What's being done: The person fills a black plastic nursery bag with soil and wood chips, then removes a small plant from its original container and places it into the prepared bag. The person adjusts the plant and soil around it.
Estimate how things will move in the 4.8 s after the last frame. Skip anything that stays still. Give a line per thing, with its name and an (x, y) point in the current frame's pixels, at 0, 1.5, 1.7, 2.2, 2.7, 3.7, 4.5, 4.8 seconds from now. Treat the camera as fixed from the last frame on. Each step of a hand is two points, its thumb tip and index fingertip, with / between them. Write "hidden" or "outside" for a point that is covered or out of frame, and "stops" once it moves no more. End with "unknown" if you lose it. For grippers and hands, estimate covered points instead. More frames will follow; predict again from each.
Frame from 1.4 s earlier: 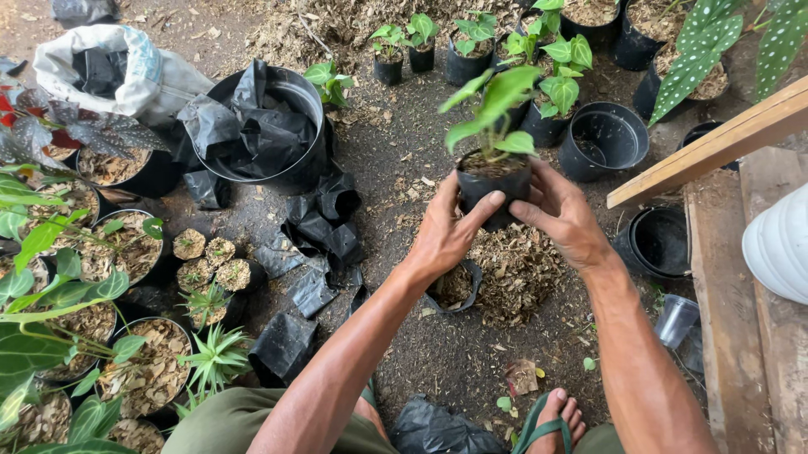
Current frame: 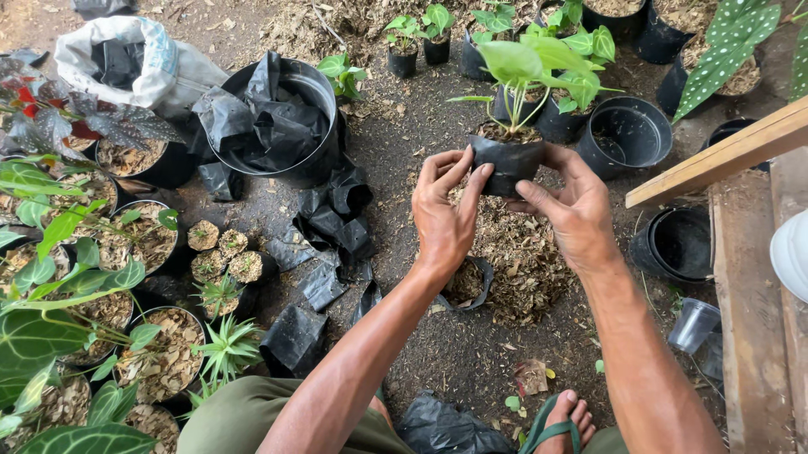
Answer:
small green plant in black nursery bag: (509, 146) (523, 157) (524, 160) (516, 149) (506, 152) (515, 153) (510, 156) (504, 163)
left hand: (485, 174)/(473, 150) (498, 189)/(488, 155) (493, 184)/(487, 162) (511, 194)/(475, 141) (503, 183)/(466, 130) (525, 196)/(477, 129) (493, 178)/(474, 138) (521, 198)/(490, 142)

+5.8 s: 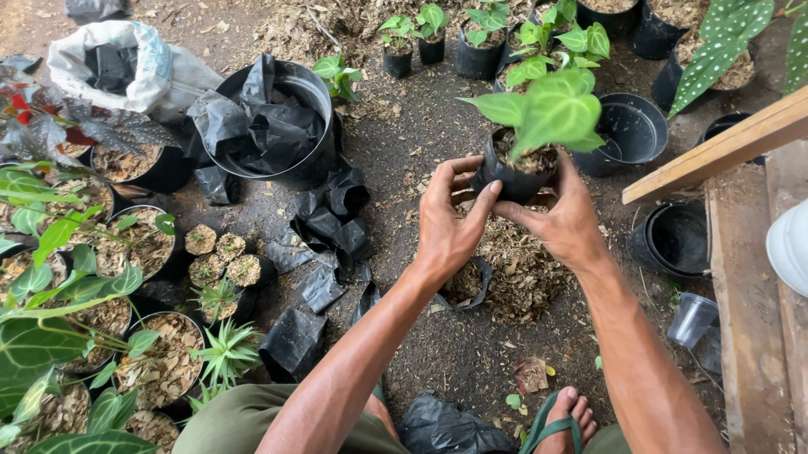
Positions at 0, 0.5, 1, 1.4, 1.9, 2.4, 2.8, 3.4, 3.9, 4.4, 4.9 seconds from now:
small green plant in black nursery bag: (520, 161) (525, 167) (513, 171) (493, 175) (465, 148) (532, 163) (520, 174) (517, 178) (512, 183) (503, 189) (501, 194)
left hand: (498, 186)/(481, 159) (473, 168)/(469, 165) (457, 165)/(491, 188) (451, 166)/(479, 181) (437, 161)/(445, 153) (497, 191)/(478, 146) (498, 188)/(489, 185) (476, 172)/(468, 195) (475, 197)/(476, 204) (475, 204)/(472, 212) (484, 206)/(452, 201)
right hand: (494, 211)/(523, 151) (506, 213)/(529, 144) (499, 212)/(525, 155) (498, 206)/(517, 146) (459, 234)/(486, 157) (567, 164)/(560, 127) (559, 166)/(539, 138) (528, 181)/(533, 143) (522, 186)/(525, 149) (520, 190)/(519, 154) (527, 187)/(520, 159)

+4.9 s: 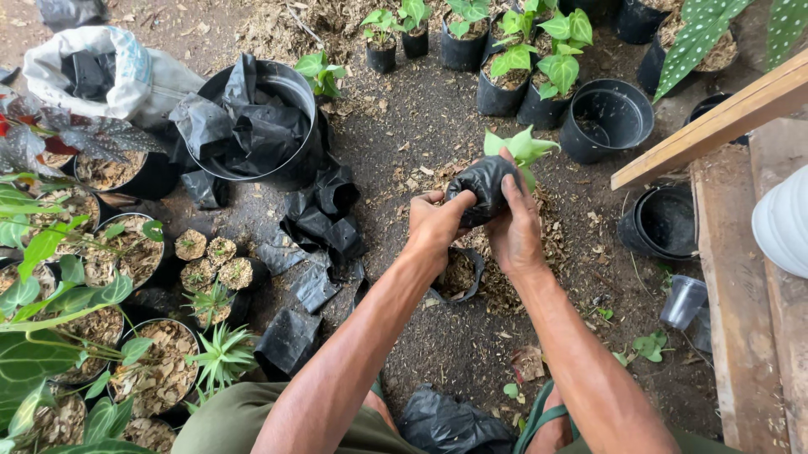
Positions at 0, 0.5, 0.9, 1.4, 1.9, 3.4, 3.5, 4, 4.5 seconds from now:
small green plant in black nursery bag: (486, 185) (489, 187) (485, 187) (486, 186) (501, 182) (494, 180) (492, 181) (512, 179) (497, 185)
left hand: (470, 199)/(438, 195) (475, 201)/(442, 199) (469, 204)/(435, 193) (475, 197)/(439, 190) (481, 187)/(467, 162) (506, 210)/(474, 168) (501, 203)/(482, 168) (495, 187)/(450, 190) (479, 201)/(448, 193)
right hand: (510, 178)/(503, 150) (516, 182)/(506, 154) (509, 183)/(505, 154) (519, 180)/(502, 156) (522, 174)/(514, 150) (521, 171)/(500, 155) (520, 172)/(496, 156) (545, 166)/(521, 151) (517, 177)/(507, 150)

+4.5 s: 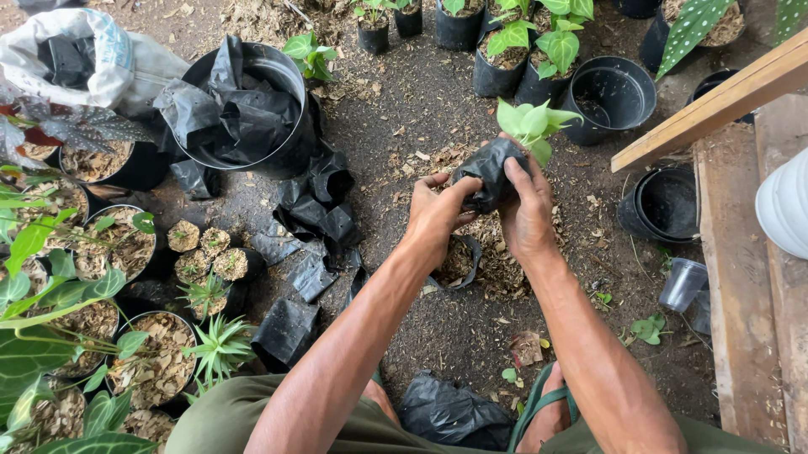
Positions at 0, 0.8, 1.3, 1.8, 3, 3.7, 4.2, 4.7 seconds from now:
small green plant in black nursery bag: (494, 169) (492, 172) (495, 172) (513, 174) (502, 175) stops
left hand: (475, 186)/(444, 179) (486, 185)/(442, 174) (474, 200)/(447, 175) (483, 177)/(473, 170) (474, 188)/(462, 193) (484, 202)/(466, 204) (484, 212)/(472, 205) (487, 201)/(477, 194)
right hand: (513, 161)/(503, 133) (522, 164)/(502, 139) (519, 165)/(507, 136) (545, 155)/(513, 140) (522, 157)/(506, 142) (511, 162)/(503, 145) (513, 162)/(508, 145) (517, 156)/(497, 155)

